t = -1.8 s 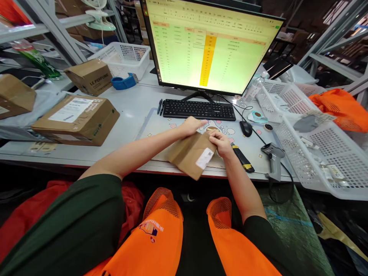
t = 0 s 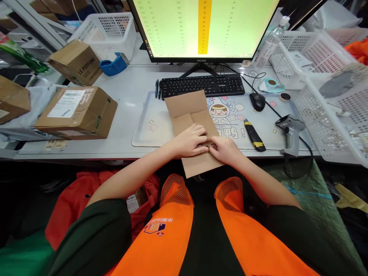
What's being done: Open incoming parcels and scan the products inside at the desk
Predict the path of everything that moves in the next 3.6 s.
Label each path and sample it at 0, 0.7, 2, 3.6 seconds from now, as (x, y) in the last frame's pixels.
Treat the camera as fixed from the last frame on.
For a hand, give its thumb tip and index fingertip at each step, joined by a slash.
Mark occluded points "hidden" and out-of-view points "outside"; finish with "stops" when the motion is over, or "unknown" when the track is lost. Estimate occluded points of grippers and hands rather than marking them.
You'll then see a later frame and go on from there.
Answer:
shallow brown cardboard box: (194, 133) (192, 134) hidden (146, 110)
flat cream beauty product pack: hidden (191, 131) (219, 130) (207, 121)
grey barcode scanner: (291, 131) (291, 131) (291, 131) (260, 143)
left hand: (207, 148)/(201, 145) (164, 148)/(154, 136) unknown
right hand: (209, 146)/(205, 143) (209, 136)/(211, 137) (234, 141)/(228, 126) (252, 157)/(250, 146)

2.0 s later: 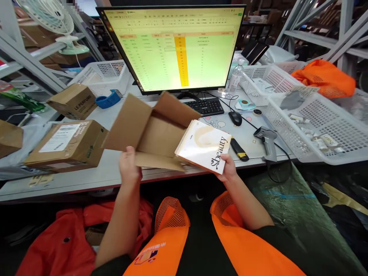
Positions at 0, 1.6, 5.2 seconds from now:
flat cream beauty product pack: (204, 146) (193, 139) hidden
grey barcode scanner: (267, 140) (240, 153) (220, 144)
right hand: (218, 153)/(212, 141) (236, 166)/(234, 157) (232, 151)/(233, 136)

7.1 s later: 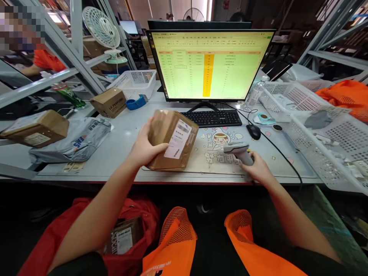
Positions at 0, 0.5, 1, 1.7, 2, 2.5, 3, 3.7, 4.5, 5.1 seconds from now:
large taped cardboard box with beauty logo: (171, 141) (180, 137) (162, 144) (169, 151) (168, 149) (170, 149) (172, 148) (140, 162) (181, 152) (182, 150)
grey barcode scanner: (239, 153) (251, 161) (277, 153) stops
black and yellow utility knife: (254, 160) (254, 160) (254, 160) (254, 160) (254, 160) (230, 168) (199, 172) (240, 157) (209, 177) (226, 158)
left hand: (169, 143)/(154, 115) (182, 155)/(154, 137) (158, 150)/(156, 126) (169, 166)/(184, 155) (187, 168)/(187, 163) (181, 170)/(177, 170) (179, 170)/(174, 172) (120, 186)/(118, 175) (180, 172)/(176, 159) (189, 172)/(188, 165)
right hand: (237, 164)/(243, 158) (236, 174)/(240, 175) (277, 153)/(281, 155) (219, 122)/(223, 121) (237, 141)/(241, 140) (233, 175)/(230, 163) (204, 180)/(199, 169) (238, 161)/(240, 154) (213, 183)/(209, 170) (227, 163)/(224, 153)

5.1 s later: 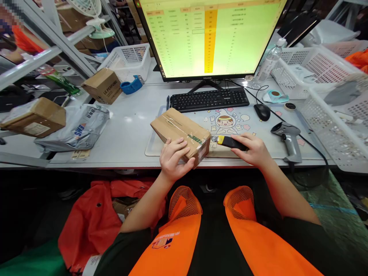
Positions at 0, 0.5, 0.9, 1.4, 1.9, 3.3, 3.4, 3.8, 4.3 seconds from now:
large taped cardboard box with beauty logo: (182, 136) (205, 138) (201, 137) (204, 137) (205, 137) (205, 138) (206, 139) (206, 141) (203, 136)
black and yellow utility knife: (230, 143) (226, 131) (190, 131) (209, 133) hidden (254, 133) (252, 138) stops
left hand: (190, 158)/(188, 151) (210, 148)/(202, 139) (213, 147)/(204, 140) (213, 148)/(206, 138) (211, 149)/(204, 140) (198, 131)/(212, 118) (198, 133)/(217, 115) (203, 130)/(216, 118) (198, 115)/(207, 107)
right hand: (230, 148)/(228, 137) (233, 136)/(226, 127) (192, 133)/(201, 136) (209, 139)/(223, 144) unknown

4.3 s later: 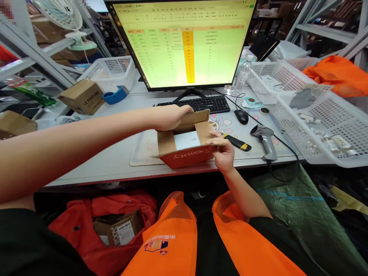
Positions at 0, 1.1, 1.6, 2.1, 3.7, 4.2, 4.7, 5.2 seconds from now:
large taped cardboard box with beauty logo: (186, 143) (177, 138) (180, 143) (186, 141) hidden hidden hidden hidden
pale blue and pink product box: (187, 140) (187, 140) (187, 140) (187, 147) hidden (184, 124) (167, 137) (157, 141)
grey barcode scanner: (265, 140) (265, 140) (265, 140) (265, 140) (265, 140) (265, 140) (251, 149) (230, 163)
left hand: (181, 123)/(189, 115) (148, 148)/(142, 137) unknown
right hand: (209, 145)/(208, 142) (215, 131)/(215, 134) (205, 144)/(205, 148) (218, 151)/(214, 152) unknown

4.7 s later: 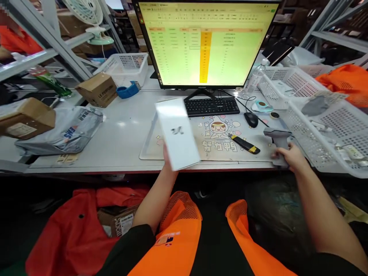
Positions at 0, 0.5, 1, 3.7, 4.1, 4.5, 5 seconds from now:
pale blue and pink product box: (177, 133) (167, 137) (151, 148) hidden hidden hidden hidden
small taped parcel with shipping label: (26, 119) (26, 119) (26, 119) (40, 101) (182, 137) (197, 139) (177, 145)
grey barcode scanner: (262, 148) (242, 163) hidden hidden (261, 148) (255, 155) (276, 144)
left hand: (171, 136)/(184, 134) (174, 133)/(193, 132) (145, 157)/(135, 147) (40, 111)/(70, 111) (181, 162)/(168, 147) (187, 161)/(190, 153) (175, 165)/(164, 151)

